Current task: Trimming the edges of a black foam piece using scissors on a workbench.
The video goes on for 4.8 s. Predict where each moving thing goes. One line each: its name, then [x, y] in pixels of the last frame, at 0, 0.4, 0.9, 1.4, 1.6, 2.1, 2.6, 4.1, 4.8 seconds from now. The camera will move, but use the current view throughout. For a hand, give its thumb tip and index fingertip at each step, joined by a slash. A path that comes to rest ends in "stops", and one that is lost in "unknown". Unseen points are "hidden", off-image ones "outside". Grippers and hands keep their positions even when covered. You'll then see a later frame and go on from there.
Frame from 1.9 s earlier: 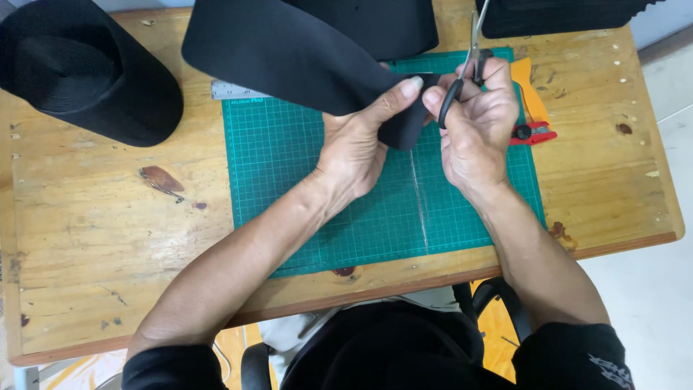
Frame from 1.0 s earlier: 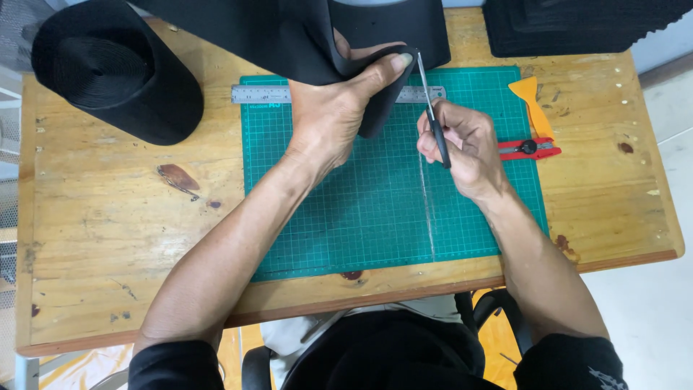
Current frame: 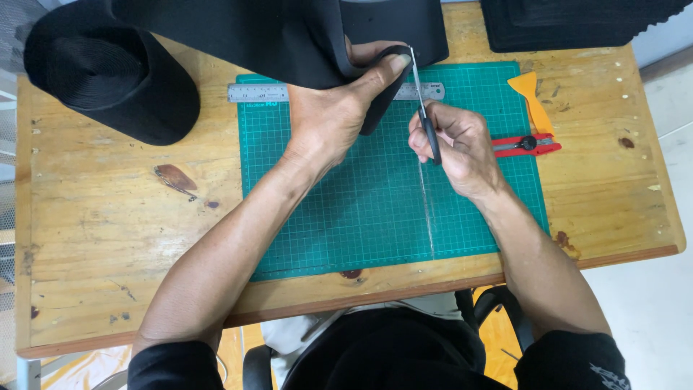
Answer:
black foam sheet: [281, 41] [273, 38] [280, 39] [284, 43] [282, 44] [283, 45] [296, 42] [330, 41] [338, 44]
left hand: [403, 58]/[400, 49] [410, 65]/[392, 54] [413, 67]/[400, 62] [416, 71]/[407, 65] [415, 71]/[407, 64] [416, 70]/[410, 68] [418, 74]/[416, 72] [415, 75]/[399, 75] [409, 78]/[385, 69]
right hand: [410, 136]/[414, 145] [409, 137]/[415, 152] [413, 142]/[409, 150] [409, 140]/[407, 151] [411, 141]/[409, 153] [410, 144]/[405, 154] [415, 143]/[407, 153] [413, 146]/[405, 154] [413, 147]/[406, 158]

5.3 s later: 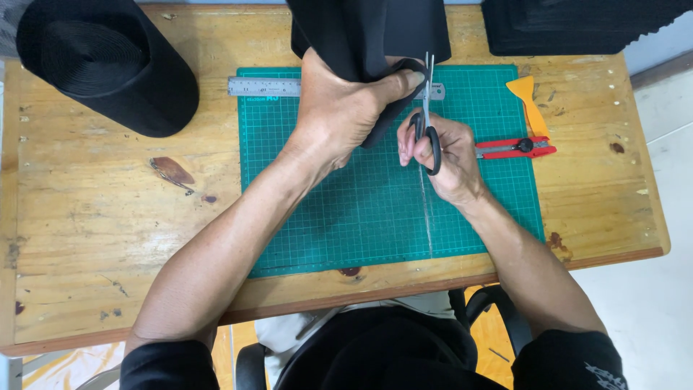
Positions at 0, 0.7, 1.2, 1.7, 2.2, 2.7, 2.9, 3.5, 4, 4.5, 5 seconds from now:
black-handled scissors: [427, 115] [423, 117] [419, 118] [415, 121] [411, 123] [408, 124] [410, 118] [413, 123] [407, 126] [411, 123] [470, 90]
left hand: [420, 75]/[398, 66] [415, 70]/[390, 50] [407, 69]/[376, 53] [400, 72]/[360, 59] [394, 73]/[372, 32] [386, 75]/[364, 20] [385, 70]/[354, 43] [393, 78]/[353, 58] [387, 80]/[343, 60] [397, 86]/[346, 68] [416, 58]/[384, 21]
right hand: [418, 147]/[408, 155] [416, 148]/[410, 161] [410, 153]/[405, 162] [405, 154]/[408, 166] [403, 153]/[412, 169] [402, 155]/[409, 168] [401, 148]/[406, 161] [409, 157]/[412, 169] [402, 155]/[405, 170] [407, 150]/[406, 166] [466, 117]/[432, 125]

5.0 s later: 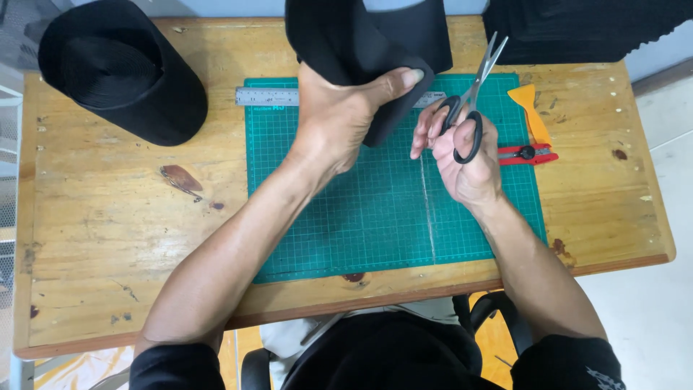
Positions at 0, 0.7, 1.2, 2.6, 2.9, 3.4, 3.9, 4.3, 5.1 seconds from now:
black foam sheet: [346, 46] [274, 41] [274, 40] [278, 50] [280, 51] [279, 50] [282, 49] [325, 48] [324, 41]
black-handled scissors: [469, 102] [428, 123] [419, 125] [420, 122] [419, 123] [420, 122] [420, 122] [460, 105] [439, 114]
left hand: [416, 72]/[385, 36] [421, 70]/[369, 71] [423, 68]/[383, 109] [416, 72]/[400, 73] [414, 72]/[396, 75] [416, 73]/[397, 75] [418, 74]/[398, 75] [422, 84]/[403, 66] [417, 73]/[391, 52]
right hand: [465, 128]/[432, 134] [407, 147]/[409, 158] [401, 145]/[400, 159] [406, 144]/[408, 164] [405, 142]/[407, 164] [405, 144]/[404, 160] [405, 141]/[407, 163] [441, 127]/[430, 145] [431, 141]/[414, 155]

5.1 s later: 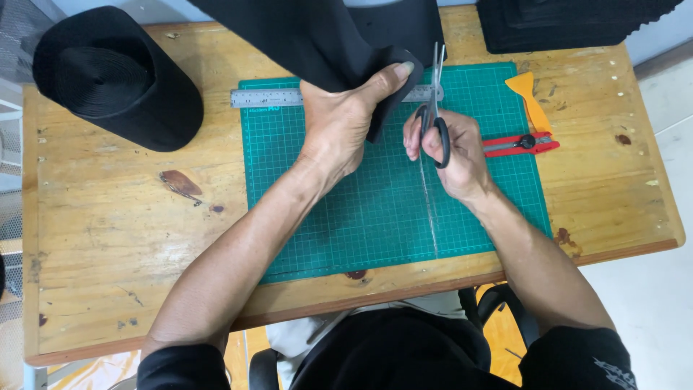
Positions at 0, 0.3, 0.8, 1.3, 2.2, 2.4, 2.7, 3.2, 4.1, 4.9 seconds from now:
black foam sheet: [314, 39] [314, 39] [325, 44] [296, 41] [291, 37] [292, 36] [295, 38] [302, 41] stops
black-handled scissors: [434, 106] [424, 109] [423, 108] [424, 110] [420, 116] [418, 116] stops
left hand: [409, 66]/[382, 46] [409, 61]/[379, 42] [417, 71]/[387, 50] [420, 70]/[409, 52] [411, 65]/[387, 53] [409, 66]/[384, 55] [410, 71]/[384, 57] [405, 70]/[380, 59] [404, 71]/[384, 61] [402, 70]/[376, 63]
right hand: [427, 135]/[412, 150] [415, 137]/[408, 154] [412, 136]/[409, 153] [406, 138]/[408, 152] [409, 145]/[413, 166] [405, 145]/[408, 159] [410, 146]/[408, 159] [401, 139]/[403, 156] [409, 145]/[409, 164] [402, 144]/[406, 159]

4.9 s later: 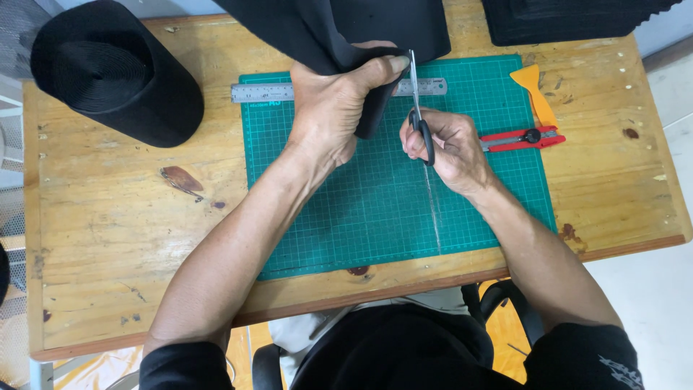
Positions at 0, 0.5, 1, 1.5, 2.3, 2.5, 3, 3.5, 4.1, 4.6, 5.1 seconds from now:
black foam sheet: [305, 32] [307, 33] [306, 34] [308, 35] [317, 33] [319, 34] [299, 33] [272, 40] stops
black-handled scissors: [417, 108] [419, 109] [417, 109] [419, 109] [416, 109] [413, 110] [439, 100] [415, 110] [413, 112] stops
left hand: [405, 62]/[379, 55] [405, 62]/[387, 49] [407, 62]/[388, 51] [404, 62]/[385, 50] [399, 64]/[377, 50] [399, 63]/[369, 55] [403, 53]/[380, 42] [409, 57]/[385, 56] [407, 57]/[385, 60] [405, 58]/[376, 61] [405, 54]/[377, 73]
right hand: [405, 138]/[409, 154] [406, 138]/[408, 150] [405, 140]/[411, 155] [406, 138]/[411, 154] [407, 136]/[406, 147] [411, 136]/[411, 154] [418, 127]/[419, 140] [401, 129]/[402, 152] [398, 134]/[397, 155] [397, 134]/[398, 154] [393, 128]/[396, 153]

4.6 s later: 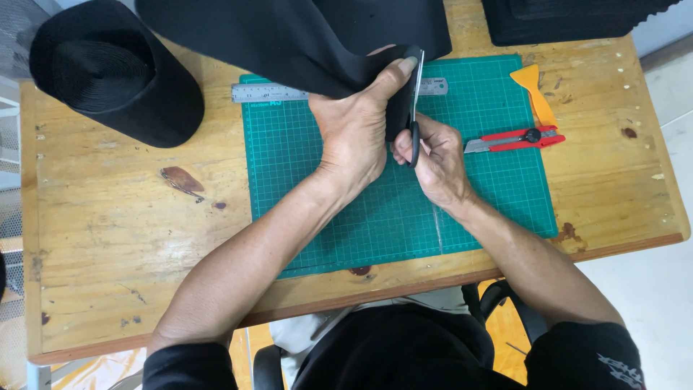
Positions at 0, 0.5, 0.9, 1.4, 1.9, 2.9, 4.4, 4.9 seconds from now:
black foam sheet: [273, 43] [275, 43] [278, 44] [278, 43] [278, 43] [289, 40] [280, 46] [279, 44]
black-handled scissors: [415, 112] [411, 110] [412, 110] [414, 111] [414, 112] [434, 96] [415, 108] [413, 107]
left hand: [409, 58]/[379, 60] [409, 54]/[381, 73] [406, 55]/[381, 57] [407, 57]/[384, 59] [408, 57]/[385, 66] [403, 53]/[378, 45] [408, 60]/[382, 61] [406, 58]/[382, 65]
right hand: [400, 134]/[401, 154] [396, 128]/[399, 153] [398, 129]/[399, 152] [399, 132]/[398, 151] [397, 134]/[401, 152] [416, 118]/[411, 131] [412, 123]/[409, 151] [407, 122]/[409, 153]

